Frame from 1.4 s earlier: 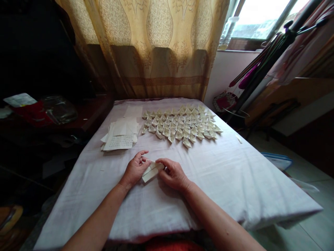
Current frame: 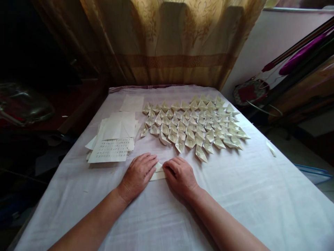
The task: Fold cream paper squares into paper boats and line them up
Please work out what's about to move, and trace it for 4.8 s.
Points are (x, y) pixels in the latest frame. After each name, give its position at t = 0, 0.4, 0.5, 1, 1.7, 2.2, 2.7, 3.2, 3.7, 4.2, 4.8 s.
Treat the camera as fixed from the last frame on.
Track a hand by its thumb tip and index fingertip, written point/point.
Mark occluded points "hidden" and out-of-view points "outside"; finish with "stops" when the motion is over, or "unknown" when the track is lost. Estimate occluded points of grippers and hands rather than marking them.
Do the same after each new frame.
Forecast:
left hand: (155, 168)/(160, 161) (158, 171)/(161, 168) (160, 172)/(161, 168) (161, 178)/(162, 168) (153, 181)/(156, 170) (151, 175)/(159, 167) (148, 173)/(158, 165) (152, 176)/(158, 171) (153, 169)/(153, 170) (152, 168)/(152, 170) (152, 169)/(157, 168)
right hand: (165, 167)/(164, 170) (174, 167)/(169, 168) (173, 169)/(169, 169) (169, 174)/(165, 169) (166, 171)/(165, 174) (166, 171)/(165, 174) (164, 170)/(163, 173) (163, 173)/(162, 173) (162, 169)/(164, 173) (162, 167)/(165, 172) (165, 162)/(165, 162)

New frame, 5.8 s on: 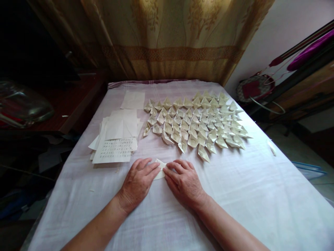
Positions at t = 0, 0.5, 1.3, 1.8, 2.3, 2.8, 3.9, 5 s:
cream paper being folded into a boat: (161, 169) (158, 170) (158, 170) (160, 170) (164, 170) (170, 165) (164, 173) (165, 170)
left hand: (155, 174)/(163, 169) (150, 187)/(156, 172) (147, 186)/(152, 174) (151, 175)/(151, 175) (162, 167)/(162, 165) (169, 161)/(168, 163) (154, 176)/(157, 178) (155, 170)/(152, 174)
right hand: (166, 174)/(162, 170) (166, 175)/(163, 171) (159, 186)/(152, 172) (172, 175)/(168, 166) (173, 174)/(169, 166) (175, 174)/(177, 156) (173, 177)/(170, 178) (175, 171)/(176, 177)

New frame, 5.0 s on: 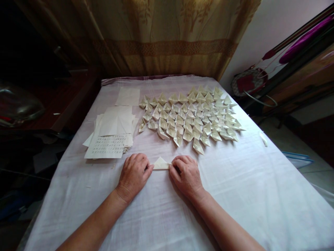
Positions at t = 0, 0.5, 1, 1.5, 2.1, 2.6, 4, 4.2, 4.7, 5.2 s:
left hand: (151, 165)/(148, 168) (151, 164)/(148, 167) (151, 165)/(148, 166) (155, 167)/(155, 167) (156, 167)/(155, 166) (149, 167)/(151, 166) (160, 166)/(158, 161) (160, 166)/(160, 157) (163, 167)/(164, 159) (163, 167)/(163, 161)

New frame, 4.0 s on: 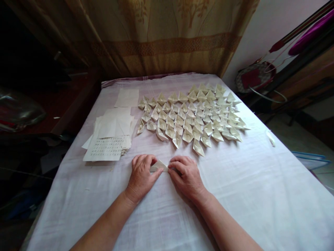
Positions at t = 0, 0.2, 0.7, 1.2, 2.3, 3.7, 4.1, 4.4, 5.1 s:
cream paper being folded into a boat: (159, 166) (159, 166) (161, 167) (159, 167) (162, 160) (160, 169) stops
left hand: (158, 168)/(156, 163) (159, 168)/(159, 159) (161, 170)/(162, 161) (161, 169)/(162, 163) (151, 159)/(154, 155) (151, 170)/(152, 172) (151, 169)/(150, 171) (149, 171)/(148, 168) (149, 173)/(151, 173)

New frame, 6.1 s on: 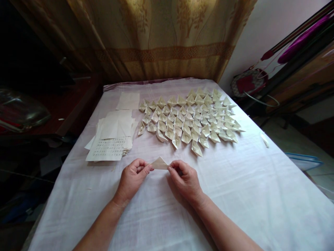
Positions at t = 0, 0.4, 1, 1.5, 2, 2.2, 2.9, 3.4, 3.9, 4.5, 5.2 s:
cream paper being folded into a boat: (160, 165) (158, 164) (155, 165) (154, 166) (153, 166) (153, 167) (153, 168) (159, 165) (161, 165) (162, 164) (160, 168)
left hand: (152, 165)/(148, 169) (149, 164)/(146, 167) (164, 168)/(160, 176) (164, 169)/(160, 177) (163, 170)/(159, 179) (162, 170)/(160, 175) (164, 172)/(160, 176) (155, 165)/(158, 169) (153, 164)/(153, 160) (152, 169)/(157, 161) (151, 169)/(153, 168)
right hand: (170, 167)/(170, 171) (169, 168)/(168, 173) (165, 172)/(167, 167) (164, 168)/(166, 172) (163, 169)/(165, 174) (162, 170)/(164, 174) (165, 172)/(163, 178) (170, 169)/(171, 179) (170, 168)/(172, 178) (171, 167)/(173, 176) (169, 169)/(168, 171)

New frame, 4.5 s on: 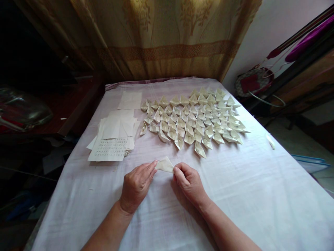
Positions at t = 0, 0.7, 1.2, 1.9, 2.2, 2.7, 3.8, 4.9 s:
cream paper being folded into a boat: (164, 165) (163, 169) (161, 173) (161, 172) (160, 170) (160, 171) (162, 167) (162, 168)
left hand: (155, 170)/(159, 162) (154, 170)/(155, 169) (156, 170)/(155, 171) (154, 167)/(151, 166) (153, 164)/(150, 166) (154, 166)/(152, 168) (154, 172)/(154, 170) (157, 170)/(157, 170)
right hand: (173, 168)/(176, 178) (172, 170)/(171, 172) (173, 171)/(170, 173) (171, 170)/(170, 171) (172, 171)/(169, 172) (172, 171)/(170, 172) (172, 169)/(170, 173) (173, 173)/(164, 168)

